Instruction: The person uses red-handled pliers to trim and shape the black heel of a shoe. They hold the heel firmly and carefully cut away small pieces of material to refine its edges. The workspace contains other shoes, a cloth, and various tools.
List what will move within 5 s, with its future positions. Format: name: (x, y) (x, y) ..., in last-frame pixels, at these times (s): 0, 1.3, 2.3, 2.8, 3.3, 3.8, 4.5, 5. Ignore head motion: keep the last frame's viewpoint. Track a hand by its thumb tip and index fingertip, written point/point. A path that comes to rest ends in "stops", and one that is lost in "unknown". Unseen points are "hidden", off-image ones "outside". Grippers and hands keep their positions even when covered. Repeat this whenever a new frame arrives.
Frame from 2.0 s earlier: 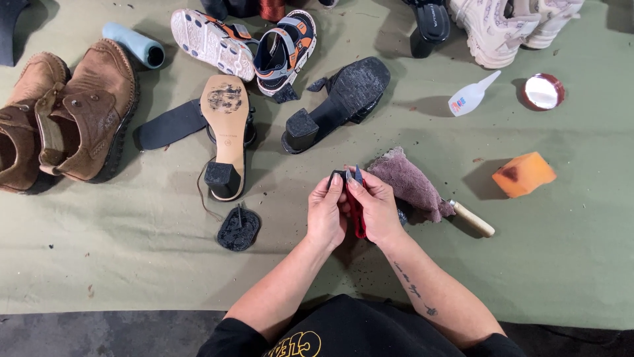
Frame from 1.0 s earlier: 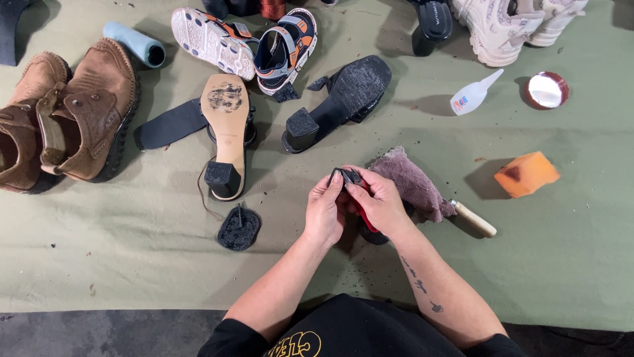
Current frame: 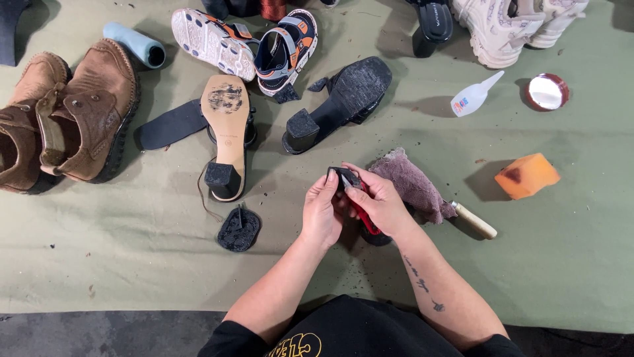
red-handled snips: (361, 208) (360, 208) (361, 210) (371, 201) (367, 203) (362, 209) (355, 208) (349, 211)
left hand: (336, 172)/(344, 176) (335, 172)/(342, 177) (335, 171)/(347, 171) (344, 176)/(340, 175) (324, 165)/(342, 171) (338, 170)/(347, 172) (333, 176)/(339, 178) (333, 172)/(339, 176)
right hand: (346, 189)/(343, 165) (344, 185)/(341, 169) (347, 193)/(345, 169) (360, 182)/(354, 166) (355, 183)/(351, 163) (347, 192)/(345, 162) (343, 187)/(343, 166) (342, 188)/(343, 171)

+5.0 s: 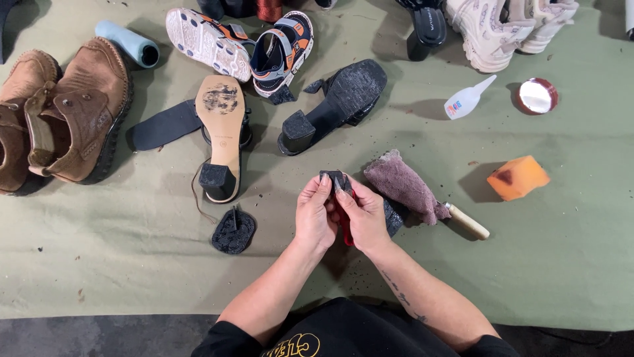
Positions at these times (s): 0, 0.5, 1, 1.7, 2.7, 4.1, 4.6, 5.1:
red-handled snips: (344, 213) (342, 212) (356, 208) (362, 202) (359, 204) (356, 211) (350, 215) (343, 221)
right hand: (337, 190)/(337, 173) (340, 188)/(338, 175) (346, 185)/(340, 171) (346, 188)/(347, 175) (350, 185)/(348, 167) (343, 194)/(338, 167) (339, 194)/(336, 174) (337, 194)/(333, 179)

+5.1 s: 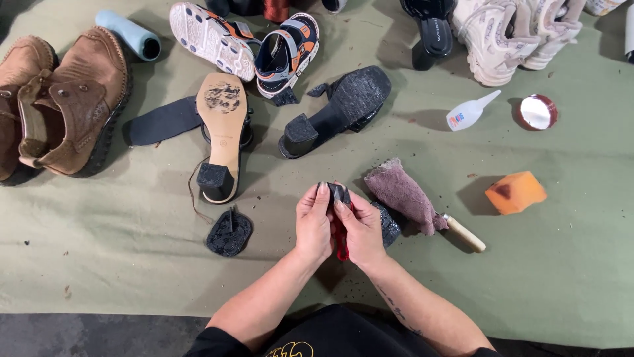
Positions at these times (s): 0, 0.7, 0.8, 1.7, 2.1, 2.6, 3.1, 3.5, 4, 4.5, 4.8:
small black heel piece: (332, 193) (335, 184) (335, 183) (326, 180) (333, 181) (329, 185) (321, 177) (333, 177) (328, 175) (320, 172) (331, 176)
red-handled snips: (341, 228) (352, 215) (352, 214) (350, 216) (352, 215) (352, 216) (363, 208) (366, 204) (362, 209) stops
left hand: (324, 182)/(337, 187) (330, 182)/(337, 187) (332, 182)/(338, 187) (325, 180)/(324, 173) (333, 180)/(338, 173) (327, 182)/(332, 181) (315, 171)/(319, 175) (342, 179)/(337, 172) (331, 175)/(330, 171) (325, 173)/(328, 175) (323, 176)/(331, 178)
right hand: (336, 200)/(333, 185) (343, 197)/(343, 171) (344, 193)/(343, 173) (341, 197)/(338, 173) (343, 196)/(341, 174) (346, 194)/(343, 172) (355, 189)/(351, 167) (355, 184)/(355, 166) (353, 189)/(349, 169) (350, 189)/(344, 181) (351, 191)/(349, 174)

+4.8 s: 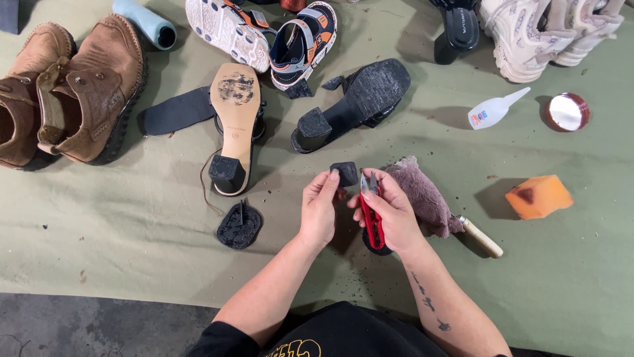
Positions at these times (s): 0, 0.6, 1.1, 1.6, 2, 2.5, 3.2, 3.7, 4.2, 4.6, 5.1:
red-handled snips: (371, 212) (366, 216) (366, 217) (365, 217) (356, 223) (355, 223) (362, 219) (356, 216) (373, 210) stops
right hand: (364, 191)/(362, 173) (354, 198)/(354, 171) (352, 203)/(354, 170) (354, 197)/(356, 172) (345, 198)/(352, 173) (348, 199)/(355, 177) (350, 201)/(354, 170) (348, 192)/(352, 172) (371, 187)/(367, 172) (370, 187)/(368, 167) (373, 189)/(368, 185)

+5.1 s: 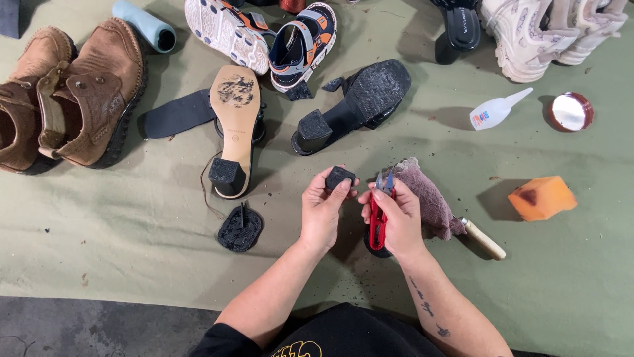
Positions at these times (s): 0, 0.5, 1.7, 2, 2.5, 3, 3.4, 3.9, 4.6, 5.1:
small black heel piece: (340, 179) (336, 183) (348, 184) (344, 180) (343, 185) (356, 183) (363, 192) (347, 177) (335, 185) (334, 185)
red-handled snips: (378, 213) (377, 209) (369, 211) (358, 218) (380, 207) (371, 203) (374, 209) (381, 213) (398, 224) (393, 222)
left hand: (346, 181)/(344, 169) (324, 172)/(340, 179) (347, 184)/(351, 176) (334, 178)/(340, 174) (333, 178)/(342, 181) (348, 177)/(354, 180) (360, 187)/(360, 191) (342, 186)/(339, 175) (327, 186)/(323, 186) (328, 181)/(335, 171)
right hand: (374, 190)/(370, 186) (383, 186)/(374, 180) (366, 189)/(363, 171) (350, 203)/(354, 169) (380, 181)/(378, 164) (359, 185)/(361, 182) (368, 182)/(366, 182) (373, 192)/(371, 189) (393, 202)/(392, 199) (389, 199)/(389, 193)

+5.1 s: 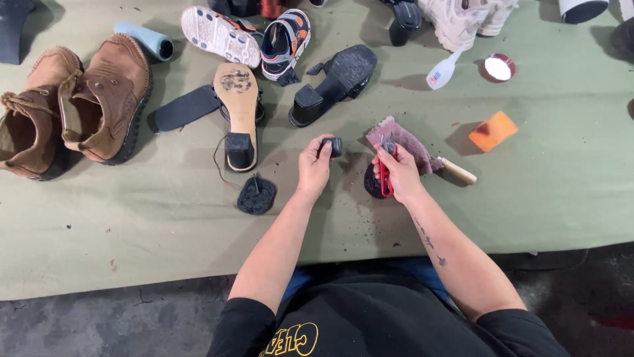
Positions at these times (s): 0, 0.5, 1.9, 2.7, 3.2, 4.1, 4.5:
small black heel piece: (332, 147) (330, 147) (358, 146) (353, 146) (356, 143) (354, 147) (353, 151)
red-handled snips: (385, 170) (385, 171) (376, 169) stops
left hand: (326, 144)/(331, 135) (322, 141)/(328, 143) (358, 147)/(359, 133) (359, 145)/(356, 140) (351, 130)/(358, 137) (346, 143)/(351, 135) (344, 144)/(351, 136)
right hand: (379, 149)/(378, 147) (379, 152)/(376, 149) (366, 154)/(361, 135) (368, 150)/(360, 137) (365, 151)/(355, 143) (360, 150)/(354, 138) (377, 143)/(368, 137)

